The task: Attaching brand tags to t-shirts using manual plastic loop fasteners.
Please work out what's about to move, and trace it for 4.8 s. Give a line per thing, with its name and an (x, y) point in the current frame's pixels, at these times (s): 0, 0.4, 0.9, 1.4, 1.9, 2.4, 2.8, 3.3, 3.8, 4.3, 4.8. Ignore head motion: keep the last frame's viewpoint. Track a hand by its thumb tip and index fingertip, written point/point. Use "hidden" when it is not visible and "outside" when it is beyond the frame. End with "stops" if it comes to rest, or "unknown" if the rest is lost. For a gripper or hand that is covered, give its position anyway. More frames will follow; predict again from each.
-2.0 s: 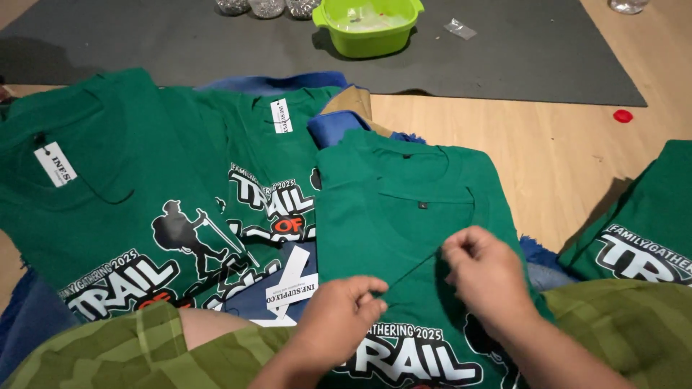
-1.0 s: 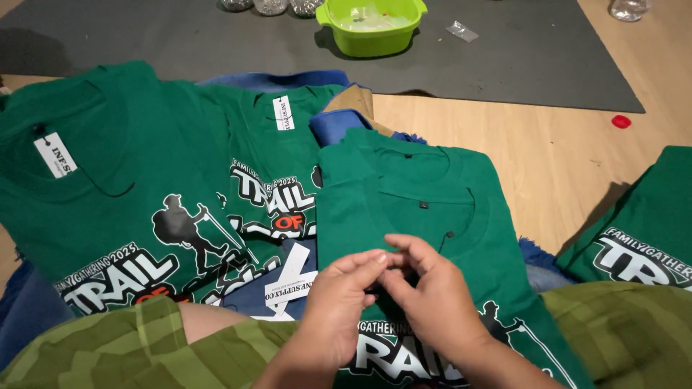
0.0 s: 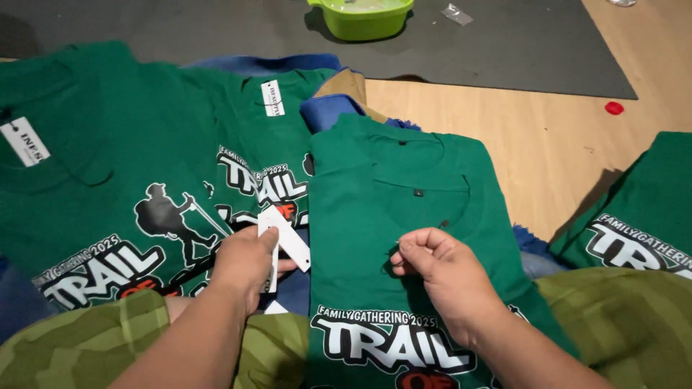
black loop fastener string: (432, 232) (432, 234) (427, 235) (431, 236) (432, 237) (433, 239) (431, 240) (412, 229) hidden hidden hidden
white brand tag: (268, 254) (259, 246) (355, 254) (393, 300) (383, 314) (394, 300) (413, 344) (450, 351) (407, 323) stops
left hand: (270, 236)/(284, 233) (265, 247)/(257, 249) (360, 240)/(363, 242) (381, 265)/(396, 265) (369, 266)/(388, 263) (365, 264)/(366, 271) (373, 251)/(380, 257) (408, 285)/(398, 256) (380, 252)/(383, 256) (389, 268)/(390, 260) (381, 262)/(380, 268)
right hand: (405, 245)/(399, 250) (407, 244)/(399, 251) (400, 254)/(394, 256) (400, 263)/(398, 263) (396, 270)/(394, 275) (389, 273)/(385, 273) (386, 266)/(382, 260) (412, 232)/(396, 235) (386, 266)/(387, 273) (397, 270)/(408, 283) (395, 272)/(408, 291)

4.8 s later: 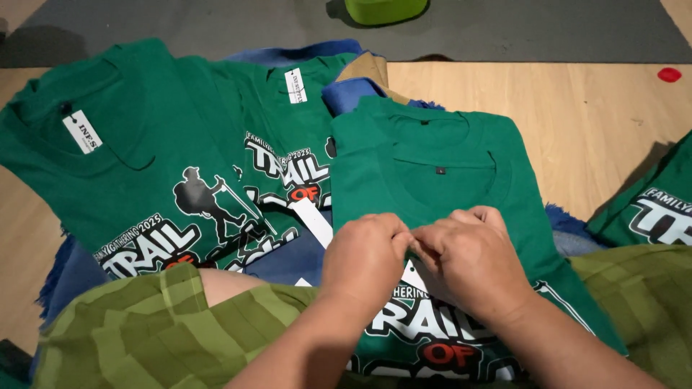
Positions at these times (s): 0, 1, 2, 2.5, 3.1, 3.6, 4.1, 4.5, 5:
white brand tag: (415, 276) (486, 208) (491, 237) (486, 235) (484, 231) (483, 235) (484, 216) (478, 216) (472, 217)
left hand: (402, 236)/(402, 242) (424, 230)/(429, 227) (425, 160)/(424, 153) (421, 156)/(424, 157) (421, 152)/(424, 159) (421, 157)/(423, 161) (418, 162)/(421, 149) (414, 164)/(419, 152) (417, 155)/(417, 161)
right hand: (416, 245)/(430, 262) (434, 244)/(416, 210) (449, 163)/(443, 159) (447, 162)/(444, 158) (449, 163)/(445, 158) (447, 160)/(443, 158) (441, 162)/(442, 148) (437, 161)/(437, 158) (440, 155)/(439, 158)

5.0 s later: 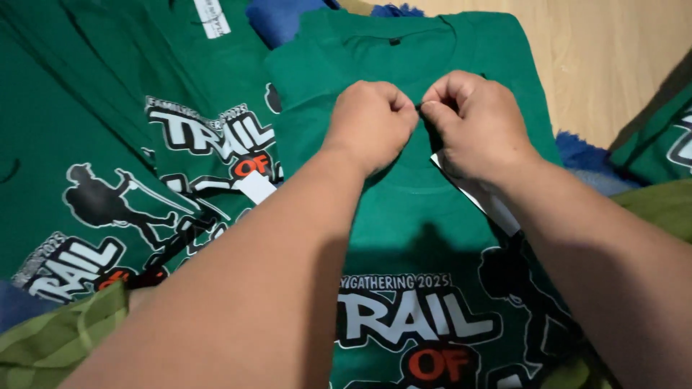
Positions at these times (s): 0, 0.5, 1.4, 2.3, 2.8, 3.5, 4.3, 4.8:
black loop fastener string: (419, 108) hidden hidden (402, 108) (384, 150) (390, 160) (397, 173) hidden
white brand tag: (478, 197) (479, 193) (477, 195) (475, 182) (461, 137) (419, 167) (430, 124) (418, 135)
left hand: (401, 111)/(402, 119) (412, 103)/(409, 120) (408, 104)/(410, 116) (319, 83)/(330, 80) (329, 147)/(337, 150) (399, 194)/(412, 203) (369, 188)/(359, 120) (366, 160)/(371, 162)
right hand: (433, 109)/(432, 114) (433, 109)/(427, 112) (433, 107)/(429, 115) (495, 74)/(488, 63) (481, 155)/(489, 165) (418, 163)/(442, 137) (437, 128)/(433, 128) (429, 147)/(436, 145)

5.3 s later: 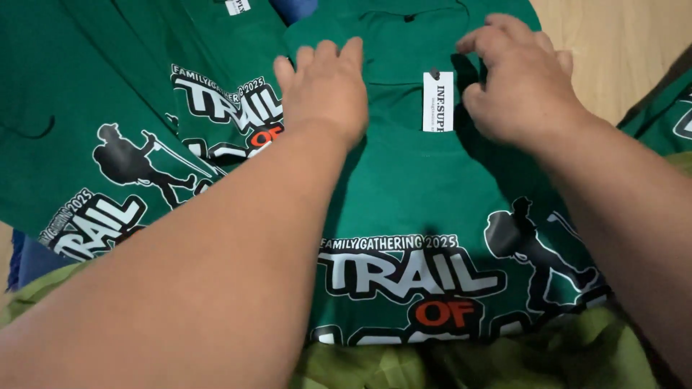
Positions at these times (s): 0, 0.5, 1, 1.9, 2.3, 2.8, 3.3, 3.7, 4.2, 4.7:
folded green printed t-shirt: (438, 205) (446, 200) (448, 197) (368, 238) outside outside outside outside hidden hidden
white brand tag: (438, 103) (438, 103) (438, 103) (338, 127) outside outside outside hidden hidden hidden
left hand: (341, 84)/(349, 56) (328, 122)/(338, 63) (326, 101)/(328, 102) (195, 199)/(207, 160) outside outside outside (85, 273)/(109, 226) (356, 257)/(361, 218) (365, 241)/(366, 221)
right hand: (484, 93)/(466, 47) (499, 105)/(513, 67) (544, 101)/(531, 83) (475, 142)/(439, 108) outside outside outside (140, 199)/(142, 171) (404, 256)/(378, 220) (397, 241)/(398, 234)

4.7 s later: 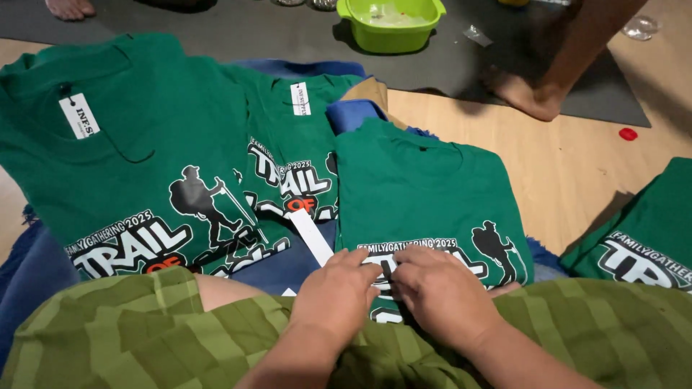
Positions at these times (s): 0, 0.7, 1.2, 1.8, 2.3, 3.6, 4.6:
bunch of white brand tags: hidden hidden hidden (185, 321) (240, 305) (276, 304) (286, 306)
left hand: (369, 291)/(372, 276) (359, 275)/(345, 261) (272, 315)/(252, 299) (287, 324)/(241, 297) (300, 303)/(297, 263) (244, 271)/(198, 292) (237, 307)/(254, 267)
right hand: (400, 288)/(401, 283) (437, 272)/(419, 259) (433, 274)/(416, 262) (430, 280)/(413, 272) (430, 276)/(413, 265) stops

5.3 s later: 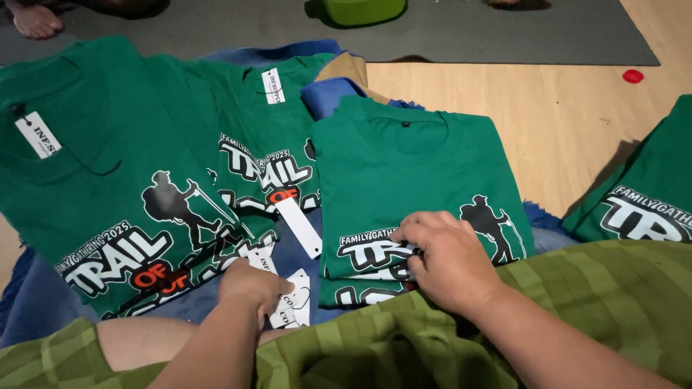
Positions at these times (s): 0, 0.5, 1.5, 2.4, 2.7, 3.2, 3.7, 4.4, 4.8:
folded green printed t-shirt: (416, 201) (416, 201) (423, 249) (419, 235) stops
bunch of white brand tags: (279, 286) (268, 260) (365, 220) (373, 219) (382, 224) (372, 221) stops
white brand tag with black string: hidden hidden hidden hidden hidden (411, 219) (401, 233) (400, 220) (419, 209)
left hand: (287, 286)/(251, 276) (272, 255)/(258, 249) (260, 268)/(263, 259) (350, 240)/(337, 216) (364, 246)/(364, 247) (354, 247)/(350, 244) (393, 198)/(392, 210) (351, 196)/(355, 190) (349, 191)/(349, 198)
right hand: (419, 259)/(398, 242) (415, 267)/(395, 251) (394, 317)/(400, 320) (399, 230)/(417, 212) (413, 237)/(424, 220) (430, 206)/(448, 184) (419, 209)/(420, 190) (459, 188)/(462, 171) (462, 186)/(471, 170)

